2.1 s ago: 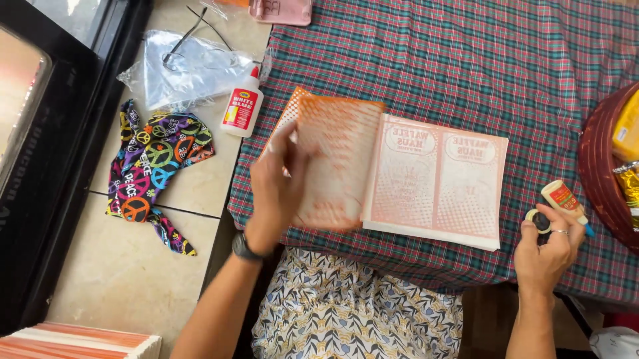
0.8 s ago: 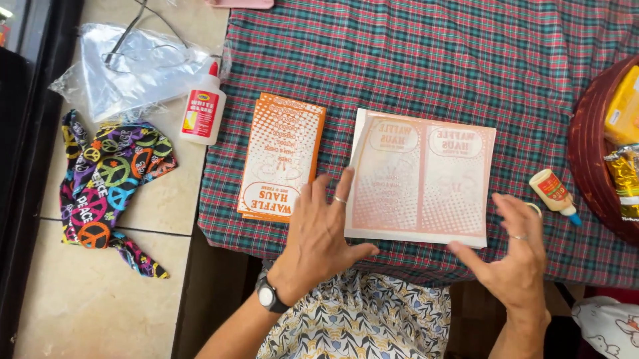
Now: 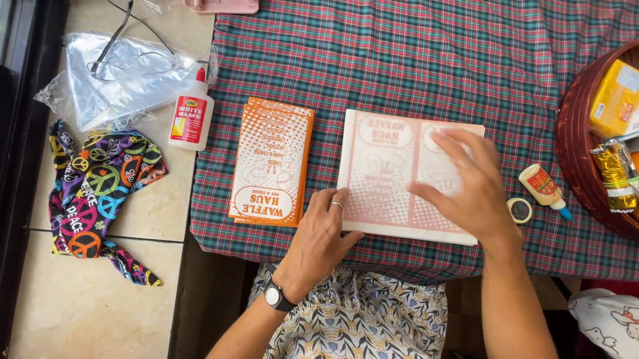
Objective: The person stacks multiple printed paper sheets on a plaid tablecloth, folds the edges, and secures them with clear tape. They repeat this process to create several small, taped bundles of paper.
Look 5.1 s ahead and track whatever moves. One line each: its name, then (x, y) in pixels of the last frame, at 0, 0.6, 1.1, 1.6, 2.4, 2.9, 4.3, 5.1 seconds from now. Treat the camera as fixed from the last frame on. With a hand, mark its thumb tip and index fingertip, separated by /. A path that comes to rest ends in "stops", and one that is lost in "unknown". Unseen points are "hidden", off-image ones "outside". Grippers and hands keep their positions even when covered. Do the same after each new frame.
left hand: (358, 232)/(345, 194) (359, 236)/(345, 192) (362, 242)/(359, 179) (363, 240)/(359, 181) (358, 232)/(358, 182) (360, 232)/(360, 182) (373, 235)/(359, 182) (369, 219)/(364, 221)
right hand: (409, 188)/(433, 136) (410, 147)/(438, 101) (456, 190)/(493, 166) (389, 136)/(401, 106) (450, 238)/(478, 173) (448, 250)/(472, 209) (400, 233)/(401, 227) (401, 230)/(403, 226)

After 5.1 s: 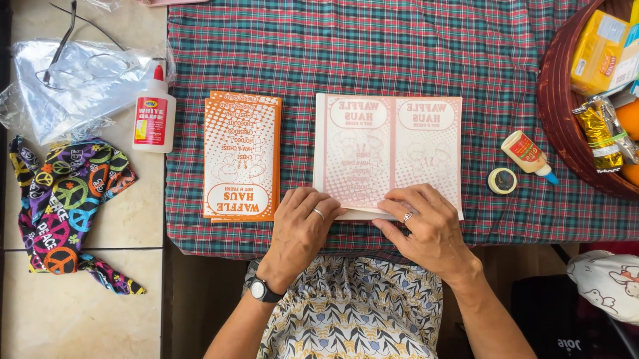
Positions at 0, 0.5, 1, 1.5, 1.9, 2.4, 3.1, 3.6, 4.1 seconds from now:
left hand: (344, 205)/(339, 207) (327, 215)/(320, 203) (329, 209)/(324, 211) (331, 204)/(321, 209) (330, 199)/(320, 206) (329, 198)/(319, 206) (327, 198)/(319, 207) (325, 198)/(315, 200) (342, 225)/(352, 201)
right hand: (378, 213)/(381, 208) (385, 208)/(382, 210) (379, 213)/(381, 212) (381, 206)/(384, 210) (381, 198)/(382, 202) (382, 198)/(383, 201) (382, 198)/(386, 202) (382, 198)/(386, 202) (376, 201)/(389, 200)

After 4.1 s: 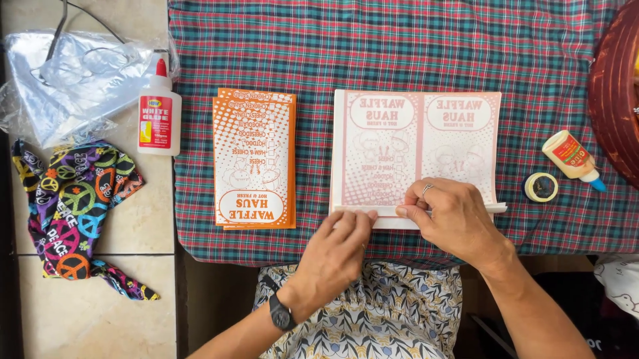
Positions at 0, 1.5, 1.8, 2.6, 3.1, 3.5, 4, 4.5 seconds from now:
small tape roll with black center: (541, 187) (541, 187) (541, 187) (541, 187) (541, 187) (543, 177) (437, 213) (449, 213)
left hand: (361, 234)/(373, 210) (394, 273)/(428, 205) (398, 269)/(436, 204) (395, 265)/(437, 203) (392, 256)/(435, 201) (394, 259)/(435, 202) (380, 243)/(425, 204) (372, 239)/(412, 205)
right hand: (399, 209)/(413, 208) (448, 209)/(458, 204) (444, 206)/(453, 201) (460, 204)/(473, 203) (474, 201)/(495, 191) (537, 189)/(544, 189) (440, 222)/(446, 203) (440, 225)/(450, 203)

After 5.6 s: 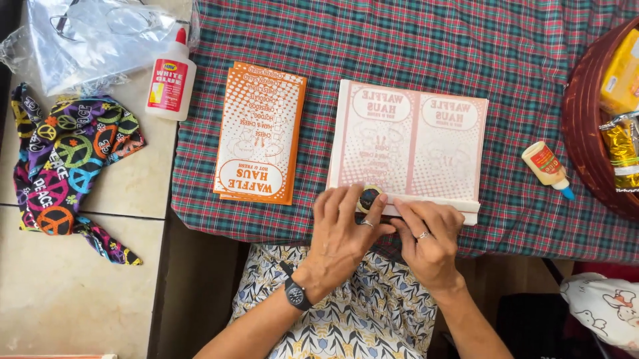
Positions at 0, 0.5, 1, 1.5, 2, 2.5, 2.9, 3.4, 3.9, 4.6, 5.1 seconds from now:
pale Waffle Haus printed paper sheet: (409, 148) (409, 148) (409, 148) (409, 148) (414, 150) (403, 119) (388, 144) (395, 141) (394, 139) (393, 135) (394, 133)
small tape roll with black center: (370, 198) hidden hidden hidden (298, 170) stops
left hand: (394, 229)/(387, 194) (344, 203)/(345, 190) (362, 209)/(364, 201) (313, 192)/(328, 181) (331, 201)/(326, 209) (353, 149)/(358, 113) (365, 213)/(370, 211) (380, 217)/(383, 216) (435, 214)/(423, 204) (430, 200)/(426, 197) (428, 200)/(424, 198)
right hand: (390, 217)/(397, 206) (402, 212)/(399, 207) (403, 215)/(400, 210) (404, 217)/(401, 208) (392, 210)/(399, 204) (435, 164)/(427, 161) (444, 187)/(437, 190) (445, 213)/(445, 211) (442, 206)/(445, 208) (451, 201)/(452, 204) (448, 201)/(448, 205)

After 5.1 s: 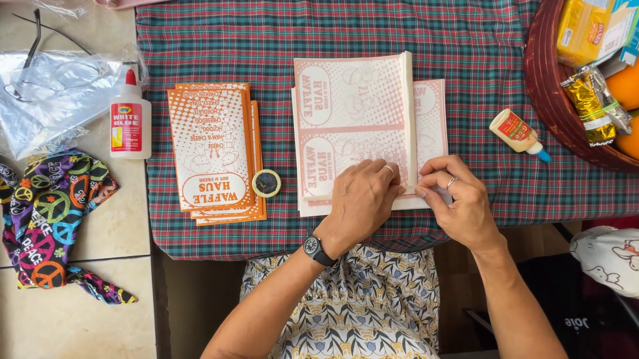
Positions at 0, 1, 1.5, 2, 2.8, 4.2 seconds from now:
left hand: (397, 188)/(392, 186) (401, 187)/(395, 186) (399, 186)/(393, 184) (400, 184)/(390, 185) (366, 201)/(362, 187) (319, 190)/(309, 195)
right hand: (416, 185)/(417, 189) (415, 188)/(416, 190) (416, 189)/(425, 187) (422, 202)/(406, 201) (401, 218)/(393, 202) (379, 226)/(381, 198)

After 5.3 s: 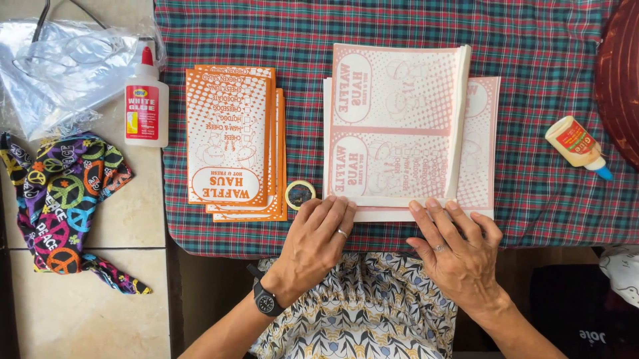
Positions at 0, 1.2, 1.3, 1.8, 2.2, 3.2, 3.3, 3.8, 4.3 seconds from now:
small tape roll with black center: (300, 194) (353, 211) hidden hidden hidden (318, 209) (321, 210) (337, 212) (417, 225)
left hand: (338, 220)/(354, 204) (350, 221)/(363, 202) (388, 234)/(406, 214) (388, 228)/(388, 212) (373, 226)/(377, 209) (342, 216)/(345, 199) (394, 224)/(402, 211) (343, 220)/(351, 202) (407, 242)/(391, 214)
right hand: (407, 237)/(412, 208) (406, 242)/(412, 216) (408, 243)/(414, 218) (411, 242)/(413, 218) (427, 271)/(446, 218) (442, 272)/(461, 207) (438, 272)/(462, 204) (437, 267)/(451, 203) (402, 237)/(415, 213)

